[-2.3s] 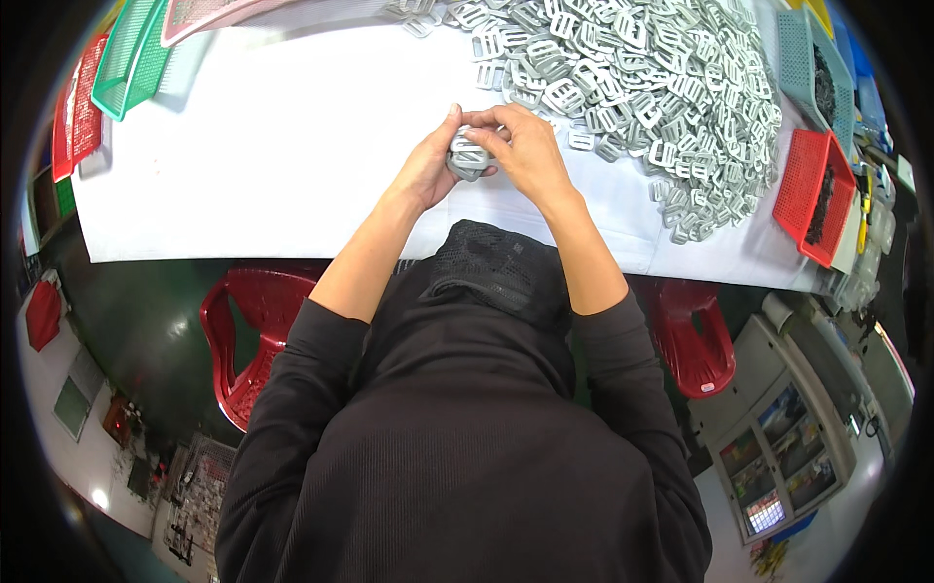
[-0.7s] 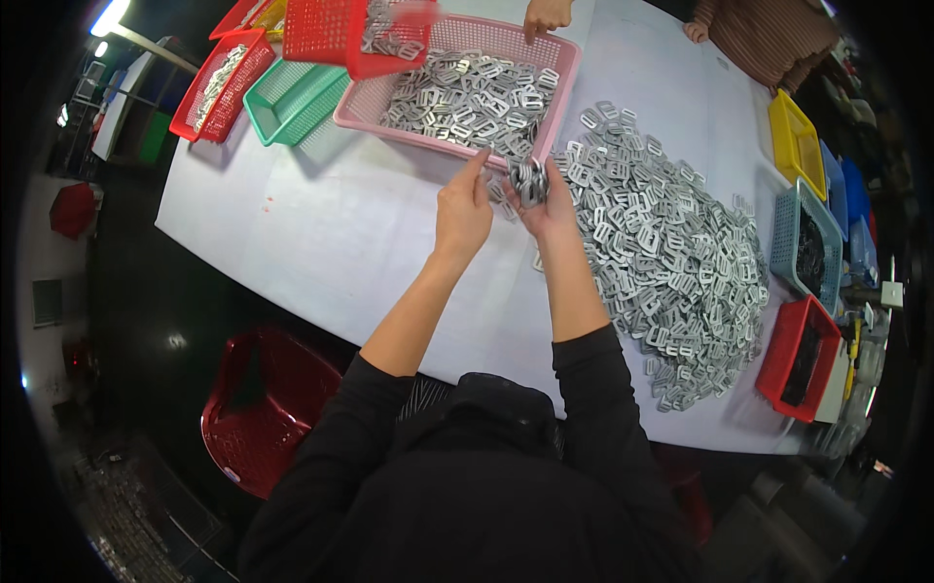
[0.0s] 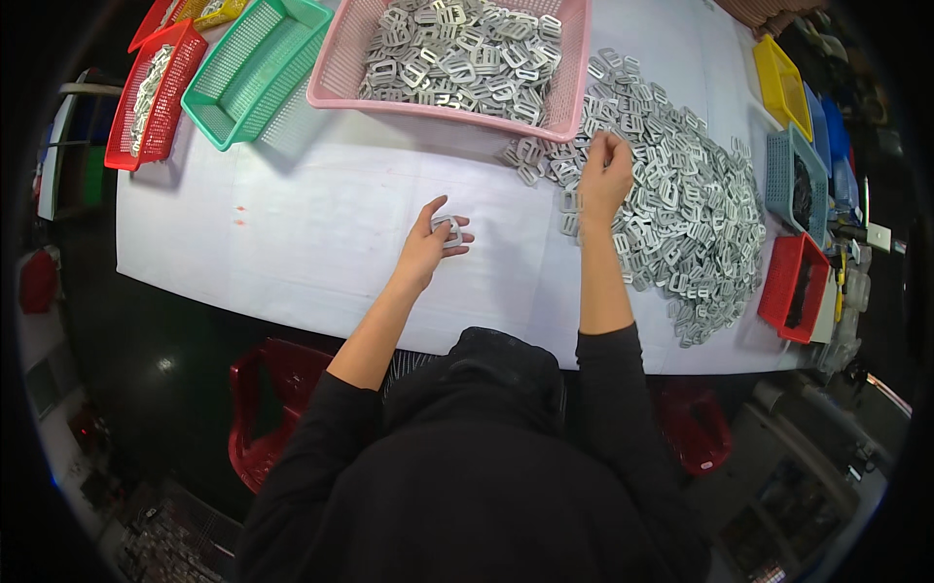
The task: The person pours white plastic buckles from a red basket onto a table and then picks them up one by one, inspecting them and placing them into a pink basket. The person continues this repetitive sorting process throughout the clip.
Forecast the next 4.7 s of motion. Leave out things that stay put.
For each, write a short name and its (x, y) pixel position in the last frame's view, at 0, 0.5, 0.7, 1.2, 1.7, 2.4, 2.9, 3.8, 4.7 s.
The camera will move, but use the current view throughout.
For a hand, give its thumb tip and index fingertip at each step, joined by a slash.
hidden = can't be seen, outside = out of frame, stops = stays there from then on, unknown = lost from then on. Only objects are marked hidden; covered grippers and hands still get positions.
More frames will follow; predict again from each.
stack of white buckles: (447, 230) (455, 235) (494, 246) (468, 222) (475, 210) (432, 219) (498, 218) (506, 214) (491, 212)
white plastic buckle: hidden hidden hidden hidden (487, 204) (484, 225) stops
left hand: (447, 223)/(447, 202) (459, 226)/(460, 214) (491, 231)/(500, 224) (443, 200)/(474, 201) (451, 187)/(483, 188) (426, 203)/(434, 197) (498, 199)/(508, 198) (507, 202)/(513, 193) (489, 196)/(501, 191)
right hand: (594, 143)/(598, 133) (533, 199)/(530, 189) (500, 241)/(492, 231) (527, 198)/(532, 186) (497, 208)/(498, 213) (514, 163)/(520, 151) (541, 163)/(551, 157) (552, 153)/(558, 144) (551, 190)/(555, 182)

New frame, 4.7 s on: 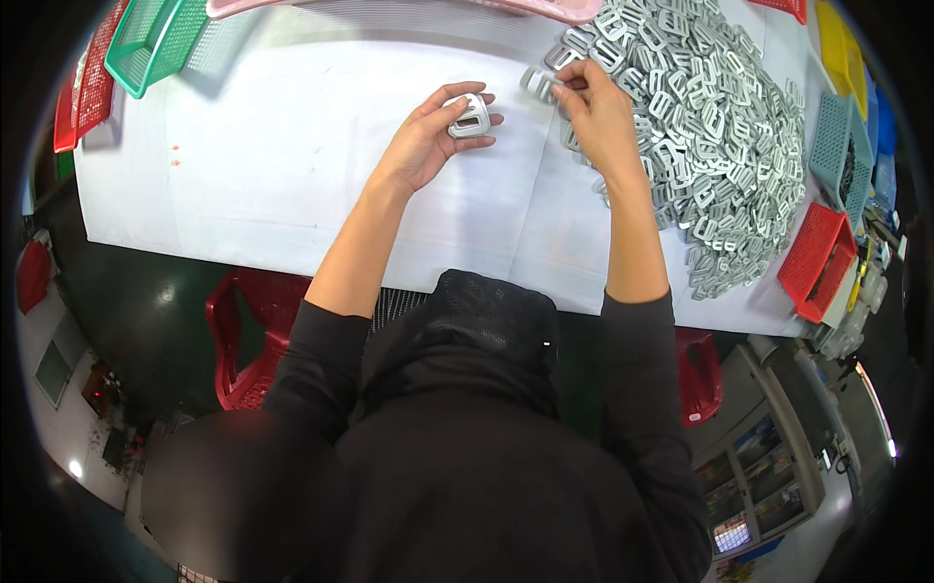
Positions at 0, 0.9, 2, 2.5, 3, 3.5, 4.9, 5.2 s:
stack of white buckles: hidden hidden (476, 138) (525, 159) (538, 163) (523, 172) (563, 176) (561, 174)
left hand: (463, 93)/(484, 86) outside (479, 126)/(487, 112) (523, 138)/(545, 139) (528, 124)/(558, 139) (523, 153)/(541, 153) (571, 135)/(577, 146) (562, 135)/(569, 149)
right hand: (556, 89)/(562, 80) (564, 69)/(585, 56) (583, 115)/(596, 101) (623, 139)/(638, 123) (580, 181)/(580, 153) (609, 165)/(630, 142) (621, 174)/(620, 164) (599, 192)/(604, 183)

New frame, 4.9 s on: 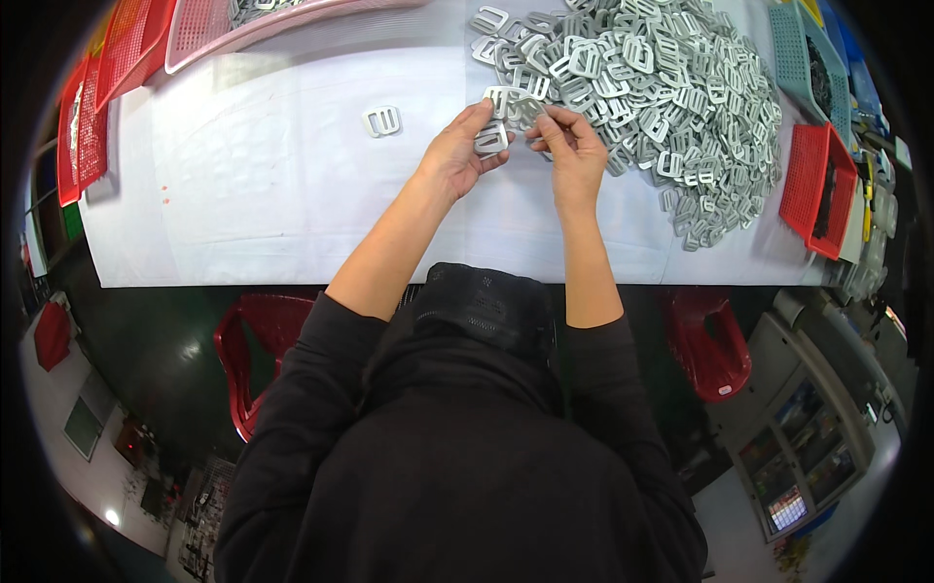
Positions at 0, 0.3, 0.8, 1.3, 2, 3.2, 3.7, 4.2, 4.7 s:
stack of white buckles: (490, 138) (490, 138) (467, 143) (448, 156) (414, 120) (428, 83) (440, 88) (427, 74) outside
left hand: (484, 97)/(498, 107) (478, 100)/(493, 113) (469, 124)/(472, 112) (441, 131)/(462, 121) (414, 103)/(431, 94) (416, 63)/(440, 58) (436, 79)/(449, 70) (413, 60)/(437, 53) outside
right hand: (541, 118)/(541, 110) (524, 141)/(527, 131) (529, 131)/(528, 120) (464, 120)/(465, 112) (480, 38)/(490, 25) (487, 6)/outside outside (495, 24)/(502, 21) outside

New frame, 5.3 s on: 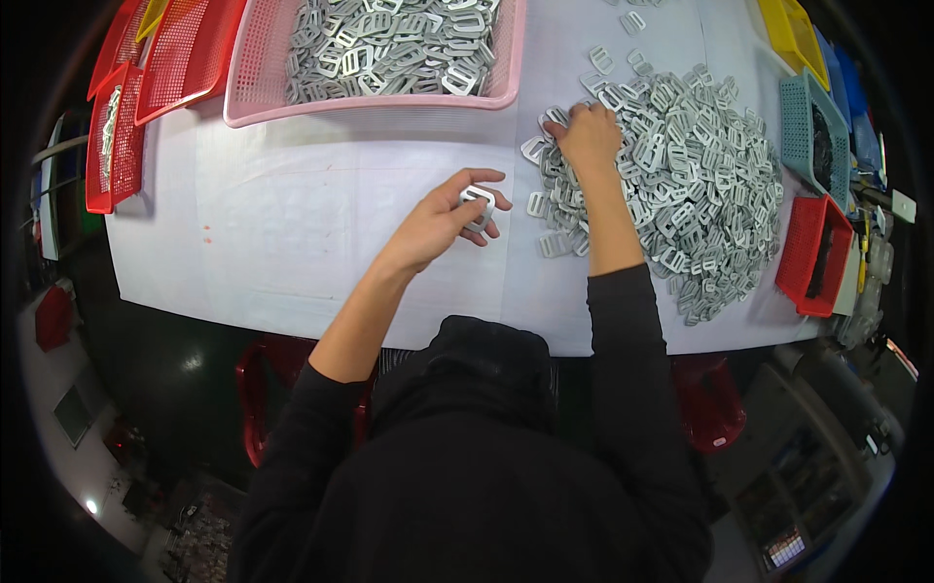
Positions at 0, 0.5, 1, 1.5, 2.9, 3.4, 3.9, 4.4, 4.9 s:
stack of white buckles: (477, 206) (494, 183) (495, 182) (537, 142) (536, 146) (529, 147) (547, 143) (547, 147) hidden
left hand: (487, 199)/(500, 177) (496, 171)/(500, 156) (497, 173)/(509, 157) (536, 116)/(541, 113) (532, 126)/(546, 123) (527, 127)/(541, 129) (548, 130)/(558, 126) (524, 110)/(552, 115) (370, 25)/(357, 11)
right hand: (563, 117)/(576, 110) (518, 153)/(516, 145) (617, 79)/(606, 54) (588, 132)/(587, 122) (572, 134)/(570, 123) (587, 109)/(592, 102) (651, 65)/(642, 53) (555, 131)/(558, 105) (573, 105)/(588, 89)

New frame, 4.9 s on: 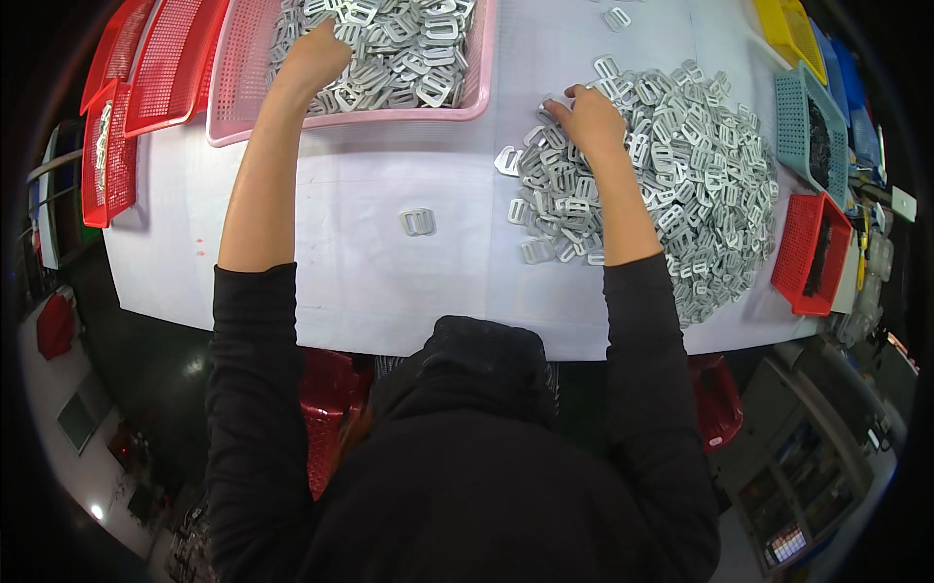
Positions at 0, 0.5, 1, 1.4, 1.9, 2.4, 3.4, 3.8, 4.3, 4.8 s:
stack of white buckles: hidden hidden (480, 197) (470, 193) (471, 225) (445, 211) (389, 221) (469, 226) (353, 215) (470, 222)
white plastic buckle: hidden hidden hidden hidden hidden (476, 210) (431, 219) (416, 222) stops
white plastic buckle: hidden hidden hidden hidden hidden hidden hidden (500, 219) (421, 230) (421, 230)
left hand: (342, 38)/(331, 23) (349, 51)/(335, 30) (479, 190)/(481, 168) (468, 181)/(481, 165) (473, 200)/(495, 201) (438, 205)/(449, 185) (381, 210)/(390, 191) (448, 192)/(481, 193) (340, 193)/(358, 182) (452, 187)/(481, 188)
right hand: (554, 107)/(570, 91) (556, 118)/(557, 97) (517, 172)/(520, 156) (510, 165)/(519, 156) (480, 210)/(478, 188) (477, 213)/(482, 189) (537, 181)/(552, 159) (507, 208)/(508, 204) (467, 182)/(469, 166) (503, 204)/(504, 195)

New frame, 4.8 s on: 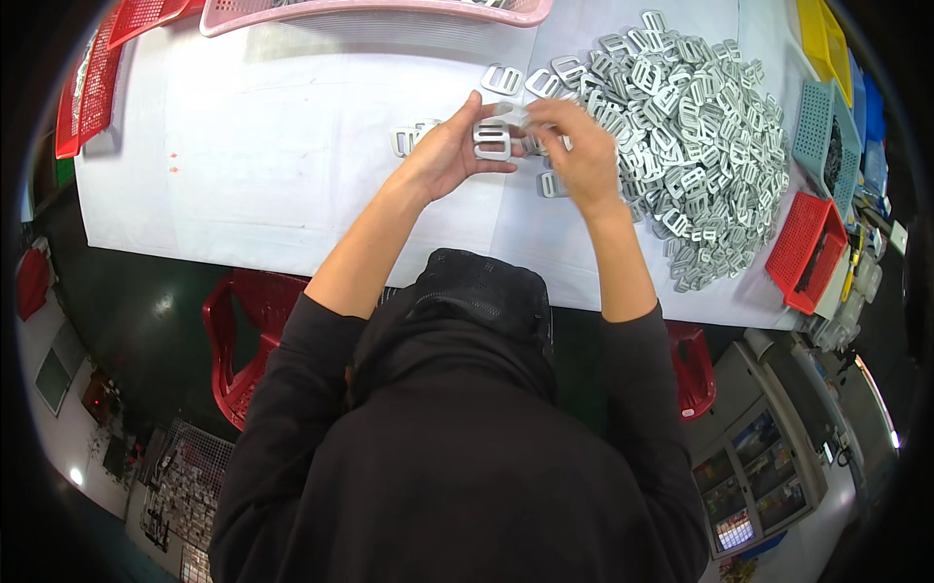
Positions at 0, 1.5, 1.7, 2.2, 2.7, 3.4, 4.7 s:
stack of white buckles: (492, 141) (484, 90) hidden hidden hidden hidden hidden
stack of white buckles: hidden hidden hidden (512, 164) (509, 154) (527, 144) (522, 152)
left hand: (479, 99)/(508, 107) (469, 49)/(503, 52) outside (469, 71)/(480, 59) (513, 145)/(531, 132) (527, 136)/(547, 121) (529, 139)/(538, 129)
right hand: (535, 125)/(538, 116) (560, 114)/(551, 90) (551, 136)/(553, 103) (534, 178)/(536, 142) (613, 134)/(623, 122) (600, 133)/(612, 125) (555, 162)/(569, 138)

